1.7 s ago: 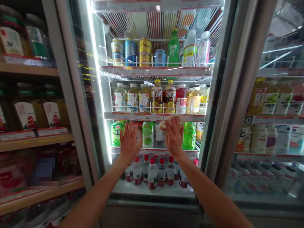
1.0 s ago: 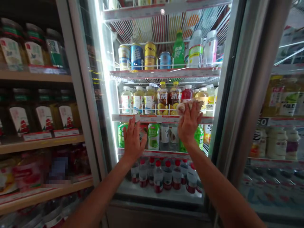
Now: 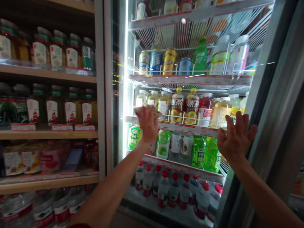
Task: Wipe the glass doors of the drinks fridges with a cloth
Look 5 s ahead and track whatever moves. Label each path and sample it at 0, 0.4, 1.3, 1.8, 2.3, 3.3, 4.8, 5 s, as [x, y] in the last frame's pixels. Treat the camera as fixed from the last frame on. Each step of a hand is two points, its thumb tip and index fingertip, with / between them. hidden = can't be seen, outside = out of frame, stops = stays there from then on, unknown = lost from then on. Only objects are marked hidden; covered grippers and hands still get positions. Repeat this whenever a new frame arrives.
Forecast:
small off-white cloth: [146, 113] [162, 106] [185, 112] [181, 113] [149, 108] [141, 120] [183, 140] [200, 143]
left hand: [160, 122]/[159, 111] [176, 117]/[179, 104] [186, 120]/[194, 109] [178, 121]/[185, 110] [153, 116]/[154, 105] [156, 130]/[157, 118] [185, 142]/[189, 132] [193, 152]/[201, 144]
right hand: [219, 130]/[226, 116] [232, 128]/[246, 113] [227, 127]/[238, 111] [220, 117]/[228, 102] [220, 118]/[228, 103] [221, 124]/[227, 110] [229, 137]/[238, 123] [223, 145]/[230, 131]

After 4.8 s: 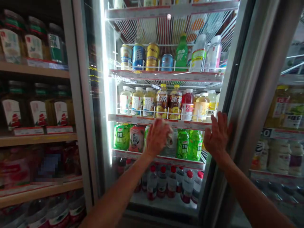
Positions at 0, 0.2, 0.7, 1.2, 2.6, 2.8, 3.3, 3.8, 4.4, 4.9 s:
small off-white cloth: [166, 134] [181, 135] [163, 146] [141, 144] [108, 164] [133, 163] [131, 153] [144, 150] hidden hidden
left hand: [168, 136]/[171, 126] [176, 144]/[182, 136] [156, 152]/[162, 145] [144, 150]/[145, 142] [119, 167]/[117, 159] [130, 170]/[132, 162] [131, 157]/[130, 149] [150, 160]/[153, 153] [182, 174]/[192, 172] [201, 163]/[213, 161]
right hand: [205, 128]/[212, 115] [201, 136]/[205, 123] [195, 143]/[200, 132] [193, 146]/[197, 135] [190, 152]/[193, 141] [190, 152]/[193, 141] [191, 154]/[193, 143] [194, 158]/[197, 147] [207, 171]/[212, 160] [228, 175]/[237, 164]

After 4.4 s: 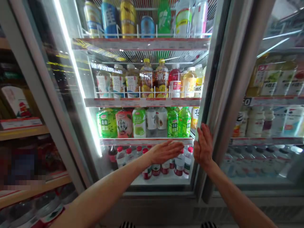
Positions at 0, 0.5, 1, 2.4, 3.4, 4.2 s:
small off-white cloth: hidden hidden [200, 89] [158, 69] [98, 78] [128, 100]
left hand: [172, 148]/[181, 145] [189, 135]/[200, 131] [198, 112]/[206, 106] [161, 81]/[165, 67] [100, 84]/[97, 71] [125, 105]/[126, 94]
right hand: [195, 141]/[199, 128] [213, 139]/[221, 125] [223, 132]/[235, 116] [193, 87]/[200, 66] [177, 82]/[179, 63] [177, 87]/[178, 70]

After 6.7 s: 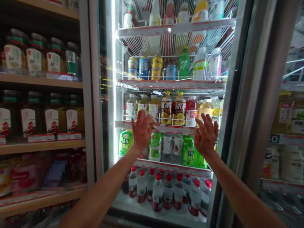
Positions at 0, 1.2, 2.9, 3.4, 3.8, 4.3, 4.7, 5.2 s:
small off-white cloth: [148, 120] [175, 118] [165, 113] [163, 119] [170, 117] [180, 115] [200, 111] [198, 123]
left hand: [150, 127]/[152, 118] [171, 123]/[179, 118] [154, 134]/[151, 121] [154, 134]/[152, 122] [153, 134]/[151, 122] [152, 134]/[152, 123] [152, 135]/[152, 124] [154, 145]/[154, 132]
right hand: [195, 130]/[195, 119] [197, 131]/[196, 120] [164, 127]/[162, 119] [172, 126]/[165, 117] unknown

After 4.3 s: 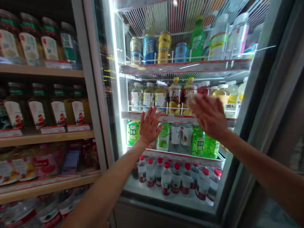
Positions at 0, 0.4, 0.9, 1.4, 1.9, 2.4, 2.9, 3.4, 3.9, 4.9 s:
small off-white cloth: [194, 102] [219, 96] [216, 111] [188, 146] [207, 138] [219, 131] [180, 144] [147, 170] [123, 156] [166, 181]
left hand: [162, 124]/[161, 112] [161, 125]/[161, 114] [164, 135]/[164, 122] [167, 140]/[166, 127] [169, 148]/[169, 135] [170, 155]/[171, 142] [161, 168]/[163, 156] [131, 167]/[131, 155] [112, 175]/[111, 163] [151, 180]/[153, 166]
right hand: [195, 118]/[188, 107] [212, 119]/[211, 104] [212, 130]/[209, 118] [198, 148]/[189, 144] [213, 149]/[203, 142] [215, 151]/[209, 141] [186, 156]/[179, 150] [154, 174]/[144, 170] [129, 167]/[121, 162] [175, 183]/[167, 178]

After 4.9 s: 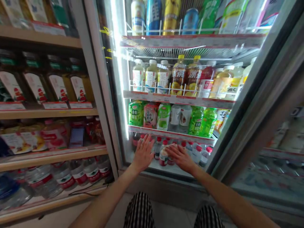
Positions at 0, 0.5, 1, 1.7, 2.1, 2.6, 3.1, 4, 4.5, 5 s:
small off-white cloth: [165, 152] [197, 132] [227, 130] [236, 114] [232, 103] [212, 101] [190, 104] [226, 86] [175, 97] [130, 111]
left hand: [152, 150]/[155, 139] [173, 153]/[177, 142] [184, 151]/[188, 139] [174, 135]/[176, 123] [166, 128]/[166, 115] [164, 124]/[163, 112] [164, 125]/[163, 112] [162, 122]/[160, 109] [149, 118]/[144, 105] [124, 115]/[119, 104]
right hand: [172, 154]/[166, 150] [198, 143]/[192, 136] [220, 143]/[223, 134] [217, 128]/[223, 118] [214, 117]/[229, 106] [207, 112]/[211, 99] [197, 110]/[196, 98] [212, 104]/[220, 89] [176, 112]/[173, 99] [137, 116]/[125, 109]

